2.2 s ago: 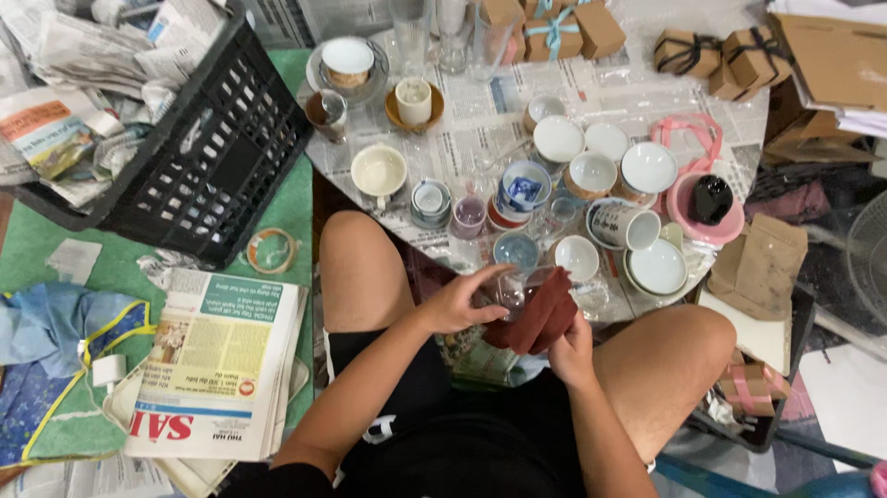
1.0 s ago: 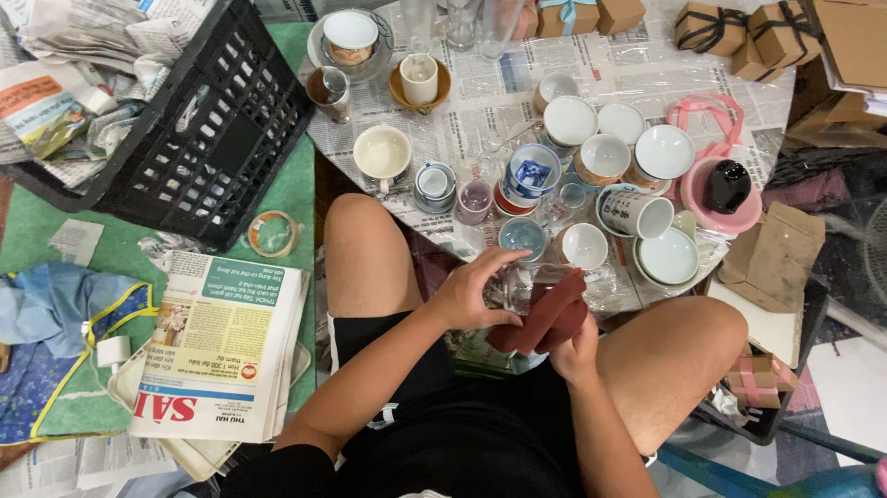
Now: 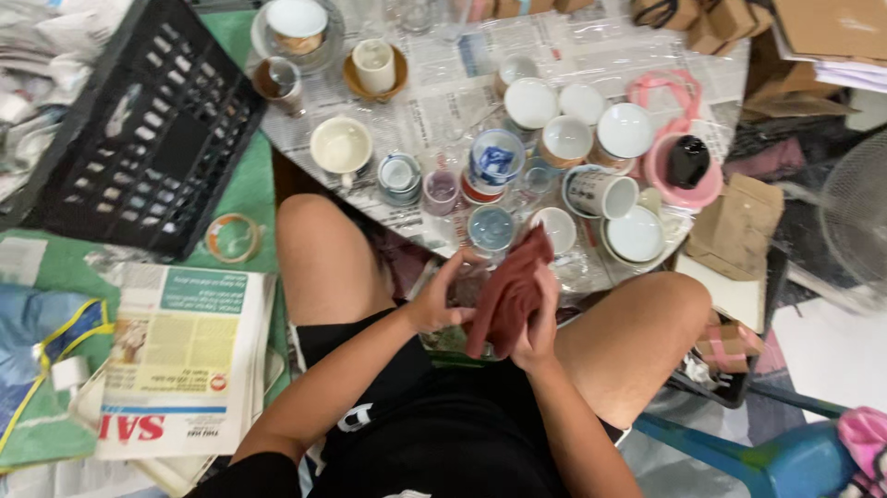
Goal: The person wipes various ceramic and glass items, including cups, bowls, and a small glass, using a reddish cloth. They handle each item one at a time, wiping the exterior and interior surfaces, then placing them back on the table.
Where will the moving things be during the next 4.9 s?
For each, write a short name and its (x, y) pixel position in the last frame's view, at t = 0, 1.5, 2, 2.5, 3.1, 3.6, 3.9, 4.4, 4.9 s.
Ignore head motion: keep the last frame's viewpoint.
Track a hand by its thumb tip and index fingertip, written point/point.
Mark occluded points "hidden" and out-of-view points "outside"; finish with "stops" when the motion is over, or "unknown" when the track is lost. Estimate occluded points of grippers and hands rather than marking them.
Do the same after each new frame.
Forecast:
reddish cloth: (510, 295) (449, 290) (443, 287) (432, 288) (438, 292) (436, 292) (447, 281) (519, 323) (520, 315)
small clear glass: (471, 284) (436, 74) (439, 90) (439, 101) stops
cream two-handled cup with blue pattern: (341, 147) (341, 147) (341, 147) (341, 147) (341, 147) (345, 137) (347, 136) (495, 276) (422, 254)
left hand: (468, 314)/(485, 260) (447, 86)/(436, 27) (449, 105)/(433, 58) (376, 86)/(372, 78) (366, 94)/(349, 77) (327, 141)/(309, 128) (322, 139)/(314, 125) (457, 319)/(456, 245) (368, 267)/(427, 235)
right hand: (500, 307)/(532, 273) (444, 307)/(431, 261) (439, 301)/(428, 255) (428, 303)/(415, 262) (442, 313)/(431, 280) (453, 298)/(440, 287) (464, 282)/(449, 272) (540, 301)/(516, 292) (545, 309)/(525, 295)

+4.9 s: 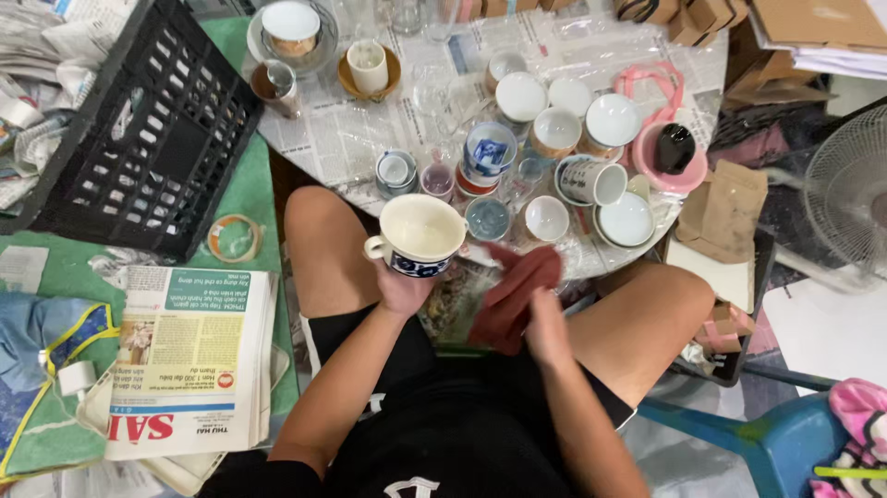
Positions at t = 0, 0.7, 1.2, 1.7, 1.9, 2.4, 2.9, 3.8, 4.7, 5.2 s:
reddish cloth: (516, 292) (432, 273) (477, 294) (521, 275) (569, 222) (435, 238) (456, 252) (557, 240) (460, 305) (522, 322)
cream two-handled cup with blue pattern: (420, 235) (422, 278) (443, 267) (428, 247) (435, 250) (422, 269) (430, 272) (447, 266) (459, 251) (485, 285)
left hand: (368, 248)/(423, 217) (418, 245)/(456, 241) (415, 227)/(466, 226) (380, 224)/(424, 211) (388, 227)/(434, 216) (401, 235)/(466, 236) (414, 232)/(459, 223) (419, 233)/(458, 229) (458, 272)/(480, 235) (488, 321)/(492, 252)
right hand: (540, 284)/(520, 273) (460, 287)/(445, 262) (505, 315)/(475, 289) (573, 256)/(589, 255) (587, 225)/(600, 208) (443, 298)/(446, 258) (472, 304)/(475, 275) (630, 229)/(641, 198) (472, 295)/(468, 268) (509, 262)/(492, 254)

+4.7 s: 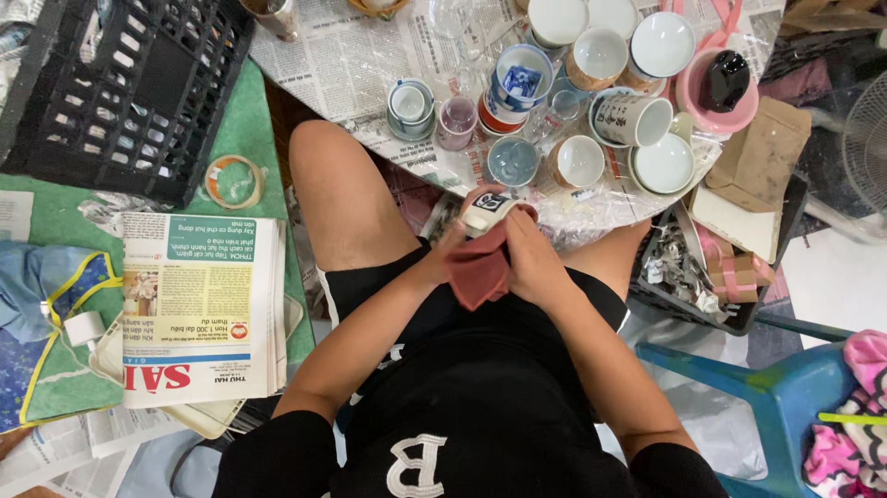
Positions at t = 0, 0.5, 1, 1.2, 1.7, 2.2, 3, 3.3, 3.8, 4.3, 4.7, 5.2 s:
reddish cloth: (480, 268) (542, 285) (523, 271) (586, 232) (537, 252) (541, 232) (511, 258) (528, 240) (505, 219) (492, 237) (516, 257) (604, 236)
cream two-handled cup with blue pattern: (486, 212) (513, 251) (475, 232) (473, 225) (478, 215) (487, 247) (462, 218) (466, 224) (474, 265) (450, 225) (465, 219) (526, 222)
left hand: (482, 234)/(503, 192) (511, 287)/(519, 212) (447, 228)/(490, 191) (413, 195)/(481, 187) (415, 194)/(458, 186) (469, 208)/(487, 198) (429, 190)/(462, 184) (439, 196)/(467, 187) (463, 217)/(481, 210) (424, 193)/(457, 184) (470, 218)/(483, 209) (504, 276)/(506, 176)
right hand: (493, 258)/(490, 228) (530, 221)/(511, 212) (492, 262)/(497, 232) (554, 252)/(569, 197) (474, 289)/(505, 174) (481, 275)/(476, 172) (481, 282)/(479, 254) (487, 271)/(486, 246) (509, 240)/(495, 229) (474, 277)/(469, 241) (483, 260)/(498, 207) (582, 185)/(572, 161)

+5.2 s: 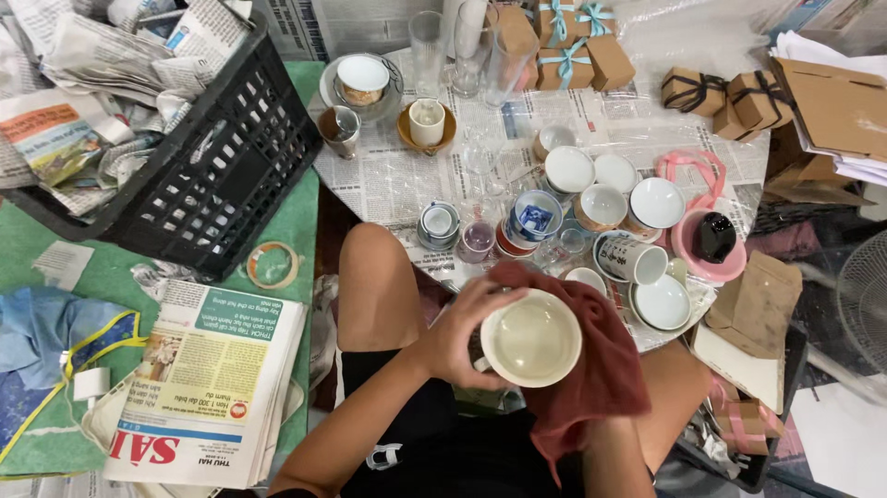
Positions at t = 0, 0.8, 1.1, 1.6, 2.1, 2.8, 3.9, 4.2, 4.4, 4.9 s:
reddish cloth: (596, 360) (559, 335) (533, 369) (552, 356) (515, 335) (539, 363) (524, 368) (527, 376) (532, 369) (516, 375)
cream two-handled cup with blue pattern: (529, 338) (503, 324) (491, 304) (502, 338) (487, 317) (537, 315) (511, 333) (520, 338) (512, 337) (494, 331)
left hand: (506, 384)/(515, 296) (506, 373)/(492, 274) (502, 348)/(476, 263) (505, 389)/(509, 301) (474, 343)/(500, 289) (475, 349)/(508, 308) (490, 326)/(512, 301) (509, 386)/(519, 297) (505, 388)/(515, 299) (494, 324)/(494, 306)
right hand: (578, 313)/(571, 291) (495, 397)/(492, 279) (452, 360)/(515, 254) (464, 373)/(493, 283) (453, 332)/(488, 272) (482, 337)/(546, 291) (502, 350)/(536, 317) (526, 342)/(541, 312) (524, 343)/(530, 314) (494, 352)/(516, 307)

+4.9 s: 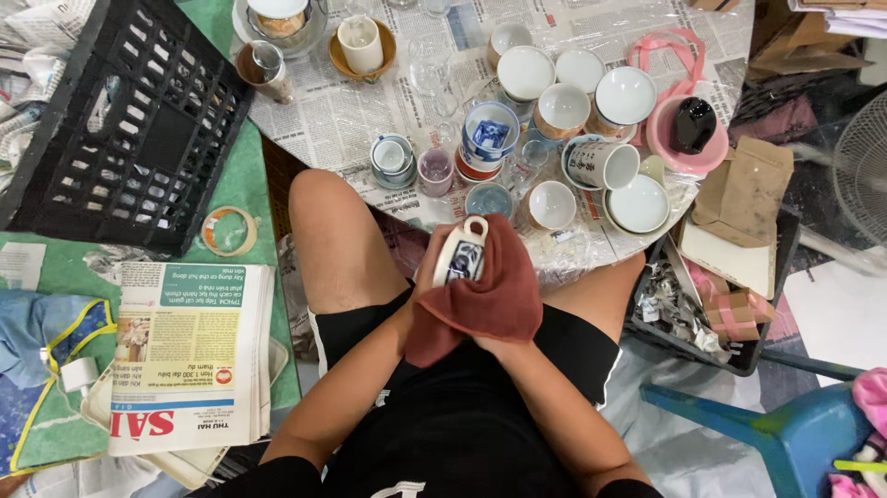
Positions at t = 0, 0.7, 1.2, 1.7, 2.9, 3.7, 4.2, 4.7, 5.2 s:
reddish cloth: (485, 297) (448, 277) (508, 263) (428, 262) (530, 265) (476, 284) (466, 289) (483, 267) (454, 302)
cream two-handled cup with blue pattern: (462, 256) (422, 238) (463, 264) hidden (482, 274) (452, 243) (440, 254) (455, 269) (444, 260)
left hand: (463, 248)/(463, 230) (379, 228)/(427, 212) (418, 247)/(461, 232) (412, 246)/(449, 220) (490, 316)/(481, 233) (429, 247)/(483, 245) (413, 240)/(458, 229) (439, 252)/(452, 229) (440, 266)/(447, 226)
right hand: (459, 277)/(477, 225) (440, 301)/(443, 251) (455, 283)/(474, 217) (417, 335)/(407, 293) (525, 269)/(550, 233) (461, 298)/(481, 252) (459, 309)/(476, 248) (476, 303)/(492, 269) (458, 329)/(453, 307)

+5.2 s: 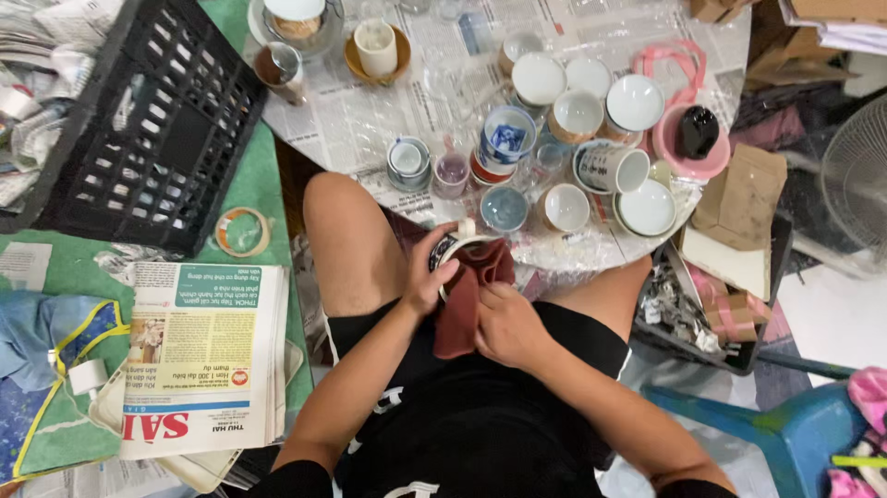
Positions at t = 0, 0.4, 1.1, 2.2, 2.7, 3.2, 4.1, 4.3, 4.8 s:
reddish cloth: (468, 295) (483, 290) (452, 271) (439, 263) (436, 261) (440, 257) (441, 262) (441, 264) (459, 264)
cream two-handled cup with blue pattern: (459, 253) (474, 247) (421, 217) (335, 94) (342, 89) (330, 76) (329, 66) stops
left hand: (456, 259)/(461, 220) (482, 261)/(479, 221) (398, 227)/(398, 184) (335, 115)/(314, 121) (350, 128)/(336, 118) (326, 113)/(302, 94) (320, 121)/(301, 99) (328, 118)/(328, 106) (433, 47)/(434, 2)
right hand: (473, 321)/(467, 300) (472, 308)/(479, 266) (467, 302)/(456, 278) (452, 275)/(448, 259) (454, 274)/(447, 258) (459, 265)/(451, 249) (460, 267)/(451, 254) (465, 275)/(456, 255) (488, 273)/(473, 252)

